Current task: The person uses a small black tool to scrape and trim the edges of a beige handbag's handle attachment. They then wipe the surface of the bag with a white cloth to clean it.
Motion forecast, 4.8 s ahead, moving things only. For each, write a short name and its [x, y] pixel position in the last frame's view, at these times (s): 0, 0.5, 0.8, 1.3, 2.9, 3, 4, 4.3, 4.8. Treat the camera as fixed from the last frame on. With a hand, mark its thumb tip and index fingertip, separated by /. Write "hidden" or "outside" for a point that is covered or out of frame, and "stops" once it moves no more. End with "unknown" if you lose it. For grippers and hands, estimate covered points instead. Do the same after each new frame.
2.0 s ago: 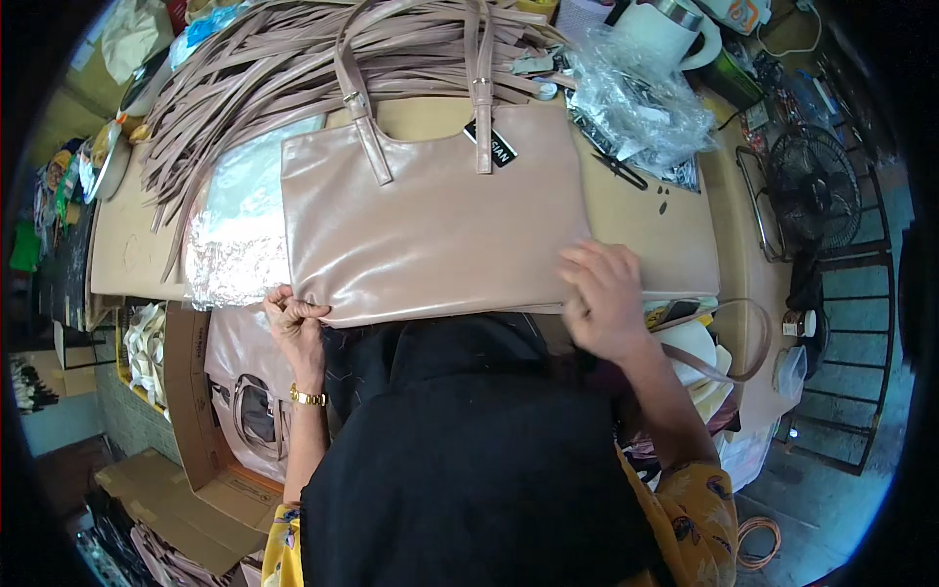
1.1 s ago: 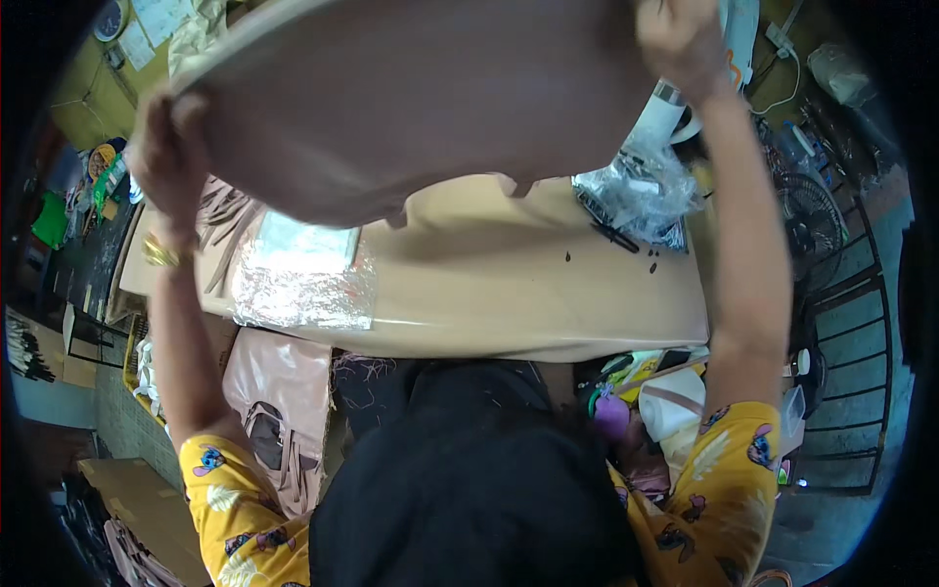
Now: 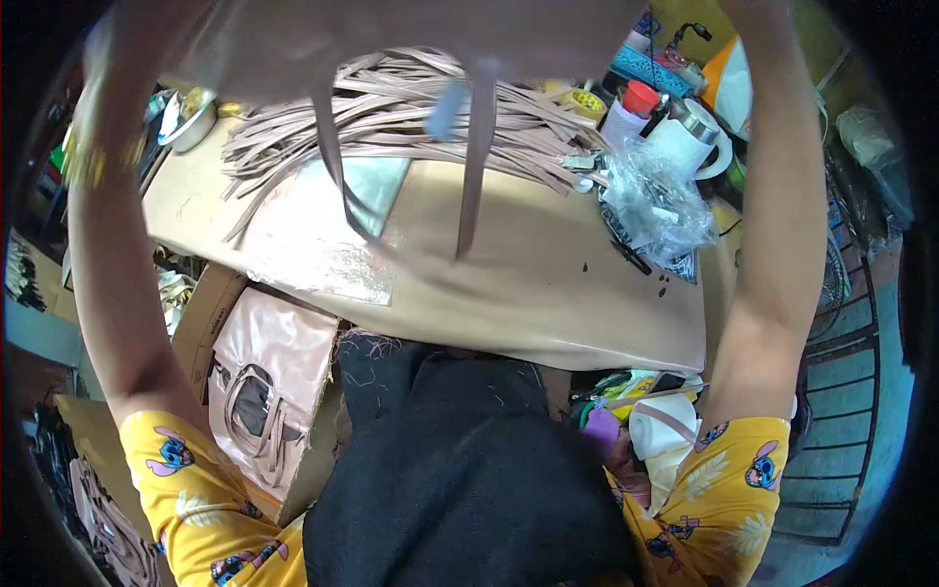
beige handbag with black tag: [403, 26] [446, 276] [434, 272] [91, 483] hidden hidden hidden hidden hidden
beige handbag: [271, 374] [271, 374] [271, 374] [271, 374] [263, 383] [261, 380] [164, 119] [543, 244] [553, 235]
black thread snips: [632, 257] [632, 257] [632, 257] [632, 257] [632, 257] [632, 257] [632, 256] [643, 294] [535, 260]
left hand: outside [423, 343]/[449, 311] [410, 330]/[433, 300] [79, 424]/[72, 393] [323, 386]/[307, 360] [321, 386]/[308, 363] [80, 133]/[106, 112] [514, 346]/[527, 297] [450, 302]/[454, 284]
right hand: outside [522, 358]/[522, 348] [549, 270]/[550, 270] [557, 254]/[562, 256] [590, 272]/[591, 265] [602, 274]/[604, 266] [634, 263]/[633, 263] [617, 271]/[621, 263] [528, 254]/[531, 258]

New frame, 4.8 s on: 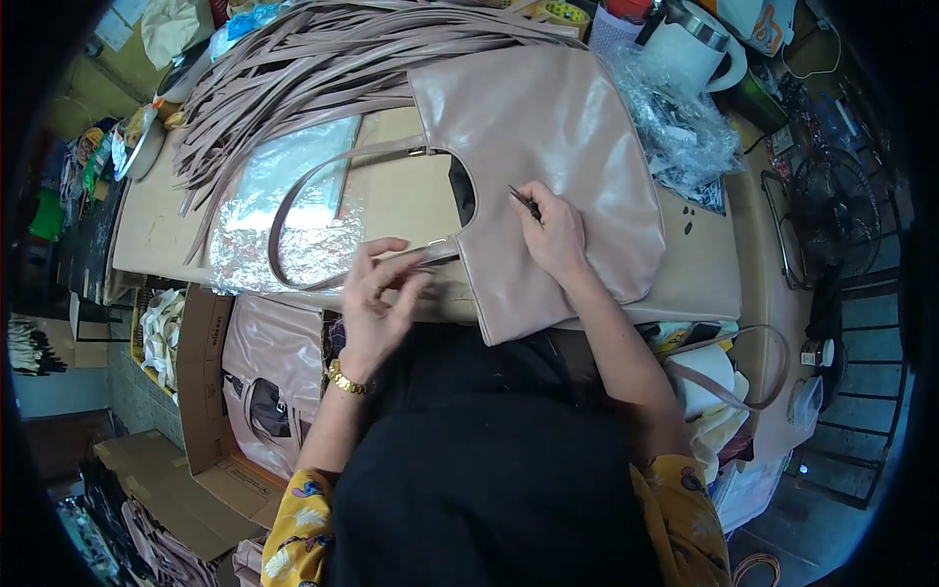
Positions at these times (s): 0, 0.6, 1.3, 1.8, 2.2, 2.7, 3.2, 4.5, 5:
beige handbag: [543, 169] [550, 182] [545, 192] [542, 199] [541, 201] [544, 192] [546, 190] [541, 205] [545, 183]
black thread snips: [525, 203] [529, 226] [518, 252] [495, 297] [494, 299] [481, 248] [496, 248] [497, 327] [533, 310]
left hand: [423, 280]/[423, 257] [468, 304]/[467, 297] [461, 297]/[450, 300] [456, 304]/[443, 309] [461, 309]/[447, 316] [449, 334]/[439, 292] [408, 324]/[398, 325] [459, 397]/[446, 389] [474, 298]/[465, 268]
right hand: [515, 197]/[521, 200] [515, 239]/[524, 219] [505, 262]/[517, 242] [494, 309]/[503, 294] [493, 309]/[503, 297] [475, 257]/[493, 223] [482, 252]/[497, 230] [502, 335]/[507, 321] [509, 313]/[506, 298]

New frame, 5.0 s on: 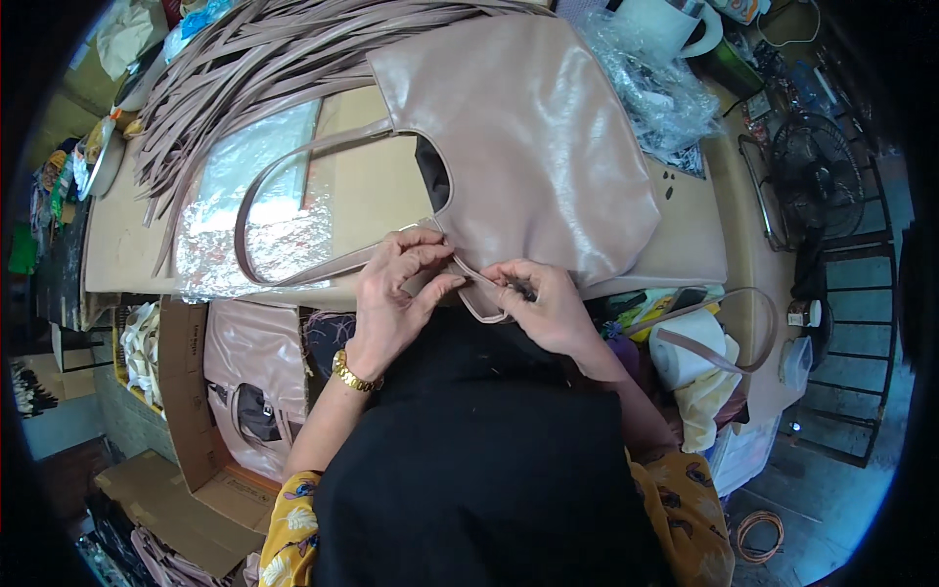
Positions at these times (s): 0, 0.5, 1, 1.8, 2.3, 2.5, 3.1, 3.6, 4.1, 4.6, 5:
beige handbag: [521, 154] [523, 140] [515, 138] stops
black thread snips: [516, 288] [571, 254] [553, 265] [530, 263] [556, 280] [562, 276] [533, 273] [531, 307] [549, 289] [550, 288] [552, 261]
left hand: [453, 280]/[442, 249] [511, 255]/[507, 246] [490, 262]/[479, 265] [487, 274]/[477, 272] [495, 274]/[490, 262] [509, 277]/[511, 260] [501, 274]/[497, 270] [455, 250]/[453, 261] [504, 268]/[510, 253] [496, 260]/[488, 254] [508, 261]/[507, 247]
right hand: [492, 293]/[487, 277] [538, 277]/[522, 264] [551, 278]/[552, 248] [536, 273]/[539, 253] [523, 297]/[523, 290] [534, 293]/[530, 289] [538, 287]/[544, 266] [511, 305]/[519, 279] [523, 296]/[518, 282] [525, 291]/[528, 268] [554, 276]/[557, 246]

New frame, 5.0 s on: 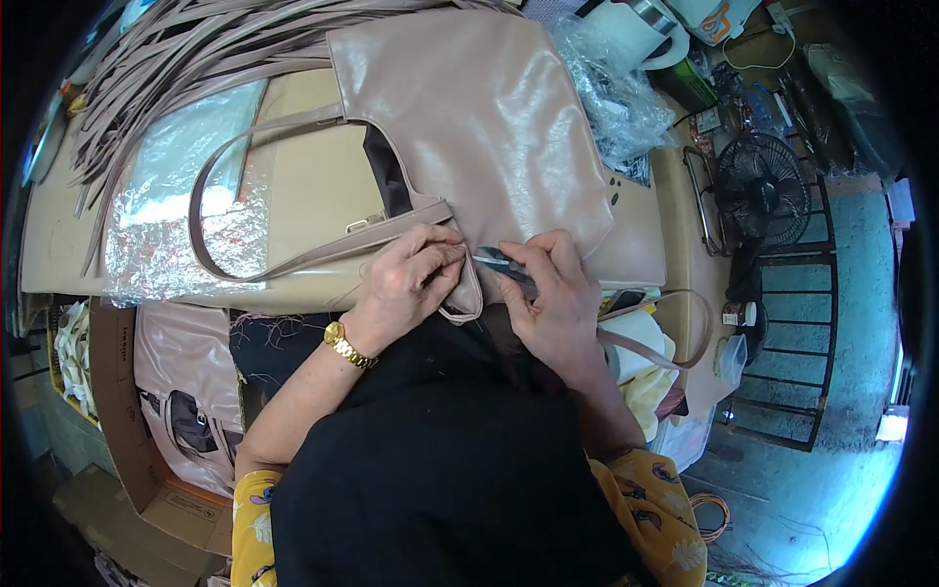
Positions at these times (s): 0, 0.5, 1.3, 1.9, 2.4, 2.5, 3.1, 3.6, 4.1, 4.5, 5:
black thread snips: [502, 264] [481, 262] [480, 261] [496, 308] [508, 296] [515, 300] [510, 304] [511, 270] [518, 277] [520, 282] [488, 266]
left hand: [454, 263]/[455, 249] [455, 261]/[448, 254] [455, 265]/[450, 259] [456, 286]/[468, 264] [462, 289]/[469, 291] [460, 291]/[466, 291] [477, 297]/[481, 297] [473, 283]/[489, 271] [454, 272]/[451, 273] [481, 297]/[452, 274] [467, 317]/[455, 308]
right hand: [502, 280]/[508, 249] [493, 277]/[494, 256] [492, 277]/[497, 259] [465, 321]/[466, 293] [478, 312]/[474, 289] [488, 306]/[488, 281] [470, 320]/[482, 284] [471, 291]/[484, 261] [476, 296]/[484, 268] [484, 288]/[488, 272] [456, 278]/[467, 281]

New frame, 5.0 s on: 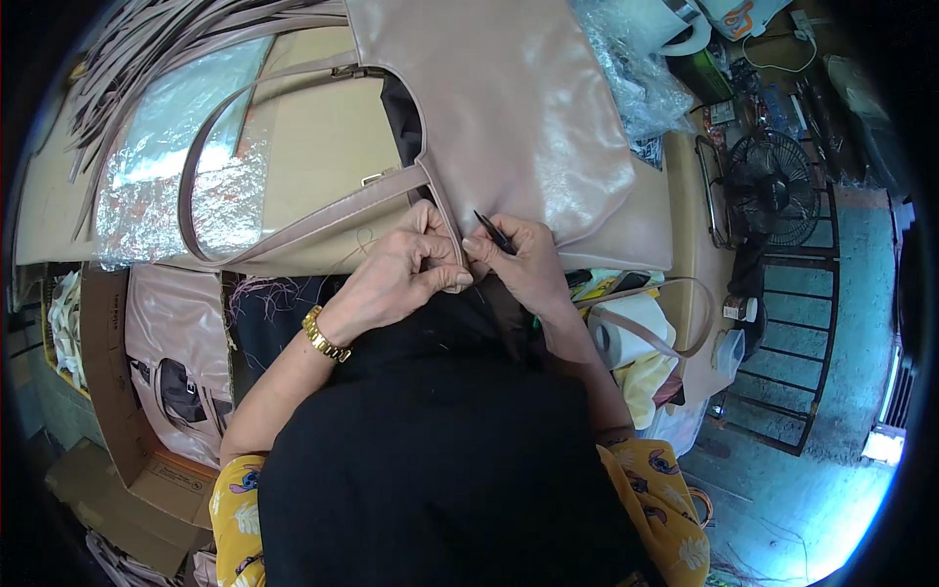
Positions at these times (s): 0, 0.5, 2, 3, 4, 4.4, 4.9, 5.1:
beige handbag: [499, 110] [496, 110] [500, 118] [502, 116] [455, 78] [494, 66] [491, 70] [504, 65]
black thread snips: [494, 233] [490, 227] [491, 237] [535, 265] [512, 222] [564, 213] [553, 227] [551, 221]
left hand: [470, 285]/[459, 275] [467, 271]/[458, 276] [447, 275]/[446, 285] [425, 313]/[412, 319] [415, 145]/[426, 133] [462, 240]/[491, 191] [464, 359]/[490, 332] [500, 204]/[513, 182]
right hand: [461, 244]/[471, 248] [459, 233]/[469, 243] [469, 244]/[479, 227] [495, 280]/[526, 245] [494, 219]/[497, 198] [559, 202]/[560, 180] [533, 213]/[541, 204] [531, 210]/[537, 204]

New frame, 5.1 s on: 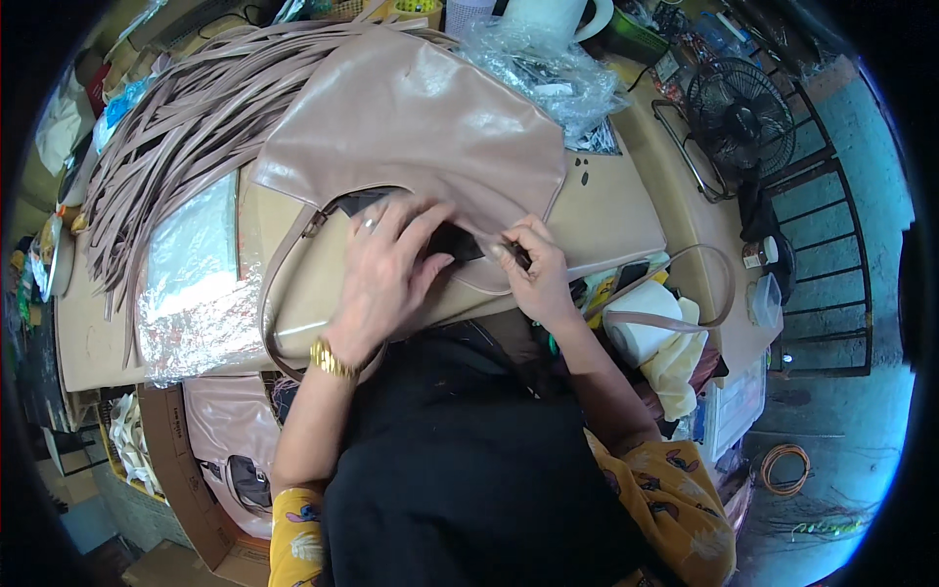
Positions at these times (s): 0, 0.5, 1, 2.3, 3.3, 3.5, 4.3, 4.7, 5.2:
beige handbag: [414, 135] [395, 166] [388, 162] [390, 160] [377, 147] [384, 150] [397, 154] [398, 154] [399, 162]
black thread snips: [516, 252] [501, 259] [525, 213] [489, 237] [530, 238] [525, 245] [529, 248] [523, 265] [514, 287]
left hand: [449, 260]/[451, 238] [453, 249]/[467, 235] [458, 245]/[467, 215] [453, 246]/[459, 217] [440, 184]/[440, 164] [466, 245]/[467, 216] [467, 256]/[461, 252] [476, 277]/[486, 230] [472, 262]/[469, 247]
right hand: [495, 249]/[499, 241] [494, 263]/[482, 242] [489, 237]/[492, 223] [479, 230]/[484, 227] [489, 255]/[485, 233] [482, 266]/[479, 245] [485, 256]/[486, 241] [501, 318]/[502, 314] [488, 290]/[491, 281]

